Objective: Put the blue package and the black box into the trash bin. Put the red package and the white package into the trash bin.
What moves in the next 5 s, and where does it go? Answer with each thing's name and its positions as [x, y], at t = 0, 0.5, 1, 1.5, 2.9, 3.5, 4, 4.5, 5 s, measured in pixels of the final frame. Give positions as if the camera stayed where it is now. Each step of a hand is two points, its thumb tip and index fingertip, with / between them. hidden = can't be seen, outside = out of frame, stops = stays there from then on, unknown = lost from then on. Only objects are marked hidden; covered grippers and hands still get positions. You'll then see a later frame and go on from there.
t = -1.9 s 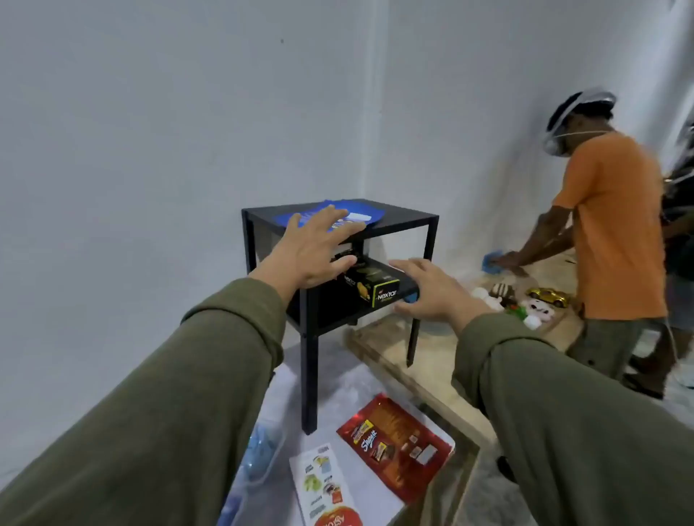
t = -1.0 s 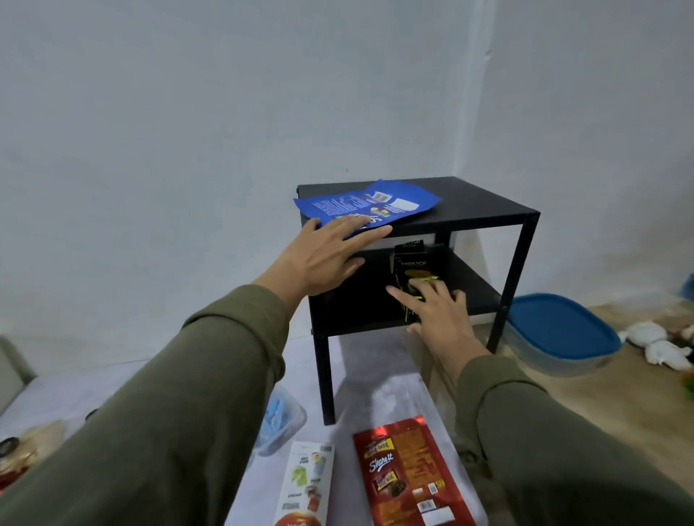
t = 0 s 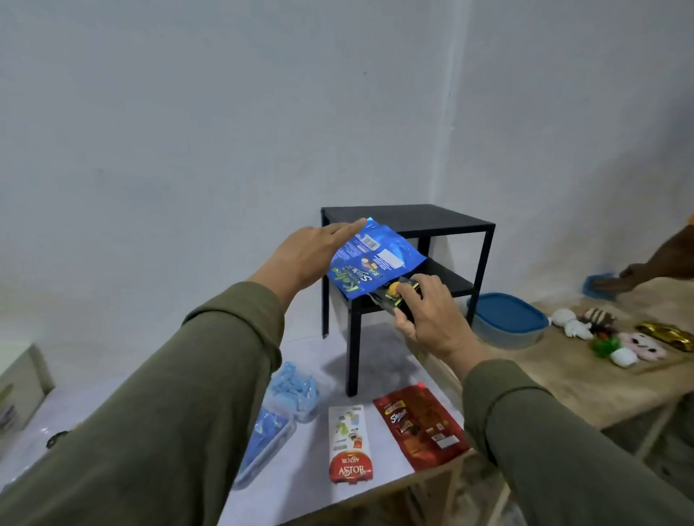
blue snack pouch: [372, 258] [188, 302] outside hidden hidden hidden hidden hidden hidden
black and yellow box: [397, 295] [210, 329] outside outside hidden hidden hidden hidden hidden
left hand: [316, 245]/[362, 211] [61, 317]/[134, 259] outside unknown
right hand: [399, 309]/[403, 292] [200, 347]/[215, 317] outside unknown

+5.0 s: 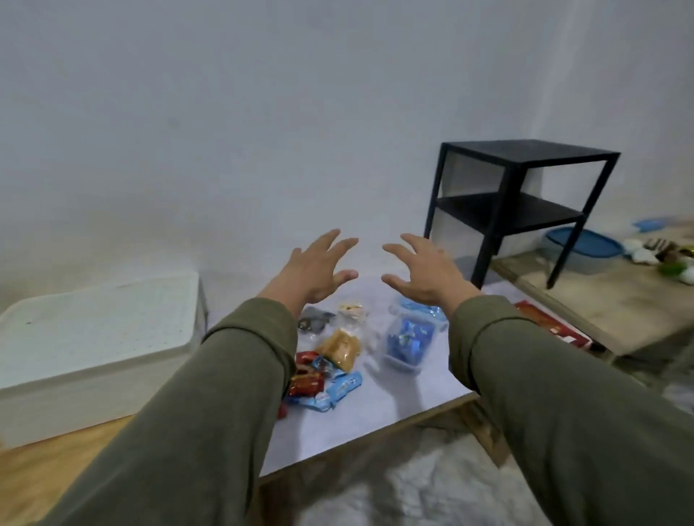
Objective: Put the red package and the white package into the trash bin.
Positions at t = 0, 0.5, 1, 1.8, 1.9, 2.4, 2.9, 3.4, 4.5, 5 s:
red snack pouch: [551, 324] [551, 324] [551, 324] [546, 326] [549, 323] [520, 264] [322, 243] outside hidden hidden
white package with red end: hidden [487, 341] [487, 341] [487, 331] [487, 326] [496, 278] [286, 281] outside hidden hidden
left hand: [355, 268]/[353, 235] [483, 299]/[487, 276] [531, 360]/[527, 333] [529, 350]/[520, 345] [522, 345]/[521, 335] [515, 263]/[501, 259] [282, 263]/[285, 244] outside unknown
right hand: [385, 273]/[385, 241] [518, 306]/[528, 280] [548, 354]/[552, 323] [540, 356]/[529, 347] [543, 351]/[531, 336] [530, 268]/[511, 255] [343, 250]/[317, 232] outside unknown

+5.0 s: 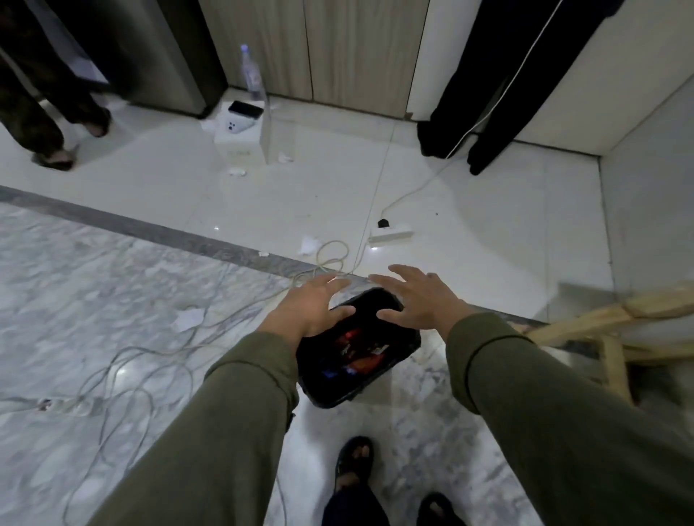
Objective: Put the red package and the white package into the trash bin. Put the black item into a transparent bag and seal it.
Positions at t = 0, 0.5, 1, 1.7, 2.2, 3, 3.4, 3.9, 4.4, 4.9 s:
left hand: [353, 305]/[349, 275] [592, 84]/[577, 22] unknown
right hand: [378, 309]/[372, 270] [627, 116]/[628, 59] unknown

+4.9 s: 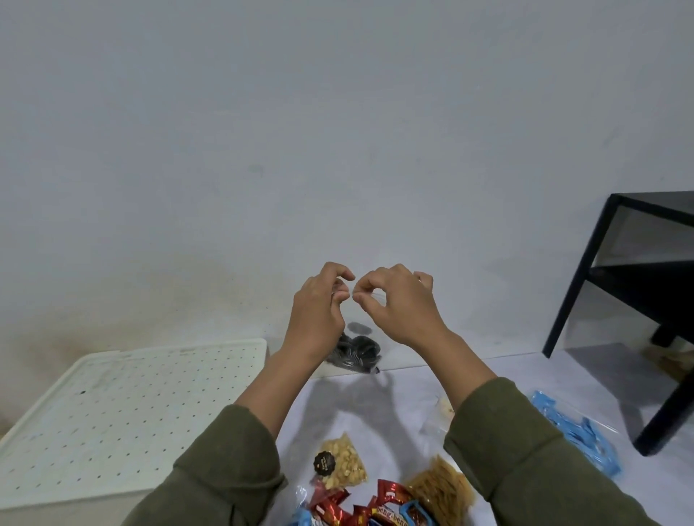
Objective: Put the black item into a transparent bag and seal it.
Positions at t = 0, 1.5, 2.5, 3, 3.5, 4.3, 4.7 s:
clear zip bag of black items: [356, 344] [367, 342] [376, 352] [373, 334] [367, 342] [369, 339] [362, 352]
left hand: [333, 292]/[347, 276] [360, 291]/[370, 278] [373, 287]/[380, 270] [377, 274]/[364, 261] [371, 272]/[368, 260] [379, 284]/[373, 262] [371, 284]/[369, 260]
right hand: [356, 286]/[354, 292] [365, 291]/[367, 298] [400, 290]/[403, 294] [396, 280]/[394, 284] [397, 273]/[392, 282] [398, 279]/[394, 281] [395, 280]/[375, 282]

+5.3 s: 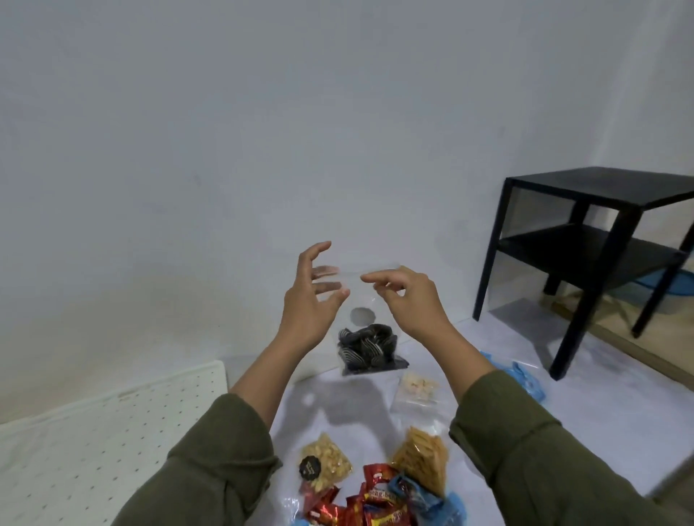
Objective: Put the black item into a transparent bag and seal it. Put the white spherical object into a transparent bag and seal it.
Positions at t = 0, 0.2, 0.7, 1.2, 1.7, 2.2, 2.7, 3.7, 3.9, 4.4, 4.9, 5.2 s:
clear zip bag of black items: [368, 334] [383, 332] [392, 321] [378, 333] [380, 327] [397, 347] stops
clear zip bag of white round snacks: [418, 389] [418, 389] [418, 389] [418, 389] [418, 389] [418, 389] [420, 383] [400, 337] [405, 338] [398, 335] [387, 334] [387, 330]
left hand: [346, 287]/[330, 244] [362, 309]/[370, 278] [365, 323]/[377, 299] [349, 347]/[356, 329] [356, 343]/[352, 319] [414, 391]/[412, 363] [421, 405]/[418, 378] [402, 289]/[407, 287] [396, 290]/[400, 289] [386, 285]/[391, 283] [383, 285]/[384, 287] [381, 285]/[382, 286]
right hand: [381, 285]/[362, 277] [398, 291]/[381, 282] [391, 305]/[381, 299] [372, 328]/[363, 325] [383, 326]/[375, 312] [432, 377]/[425, 349] [438, 403]/[428, 377] [416, 287]/[413, 290] [411, 285]/[410, 291] [399, 281]/[400, 287] [393, 282]/[392, 284] [393, 279]/[392, 283]

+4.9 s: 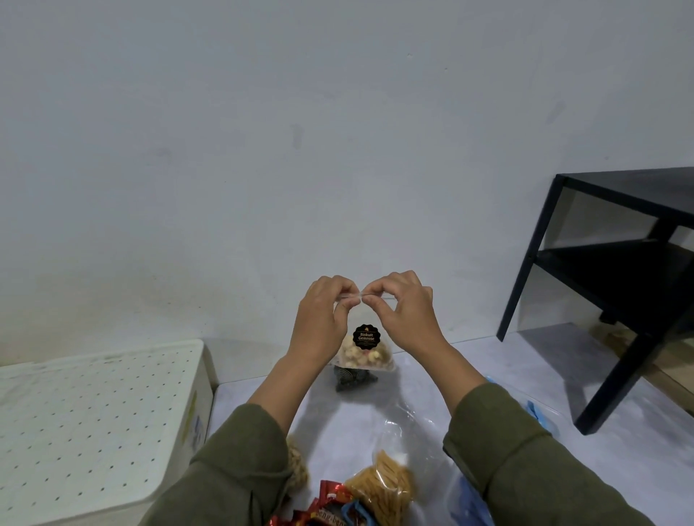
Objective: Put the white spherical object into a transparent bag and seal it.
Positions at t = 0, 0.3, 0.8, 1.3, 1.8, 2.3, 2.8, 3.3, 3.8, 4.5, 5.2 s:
clear zip bag of white round snacks: [364, 346] [364, 343] [360, 348] [357, 344] [362, 343] [368, 342] [362, 339] [362, 337] [356, 333] [350, 332] [373, 341]
left hand: [351, 294]/[353, 296] [349, 294]/[349, 296] [333, 291]/[342, 295] [325, 297]/[339, 298] [345, 297]/[350, 299] [361, 295]/[365, 297] [358, 288]/[360, 292] [367, 285]/[366, 288] [362, 282]/[353, 279] [340, 289]/[345, 278] [350, 298]/[332, 265]
right hand: [363, 292]/[361, 294] [362, 289]/[359, 294] [356, 290]/[356, 293] [357, 292]/[357, 294] [369, 296]/[369, 299] [377, 294]/[379, 298] [382, 293]/[384, 297] [382, 282]/[373, 286] [369, 288]/[366, 293] [357, 299]/[347, 286] [377, 319]/[366, 295]

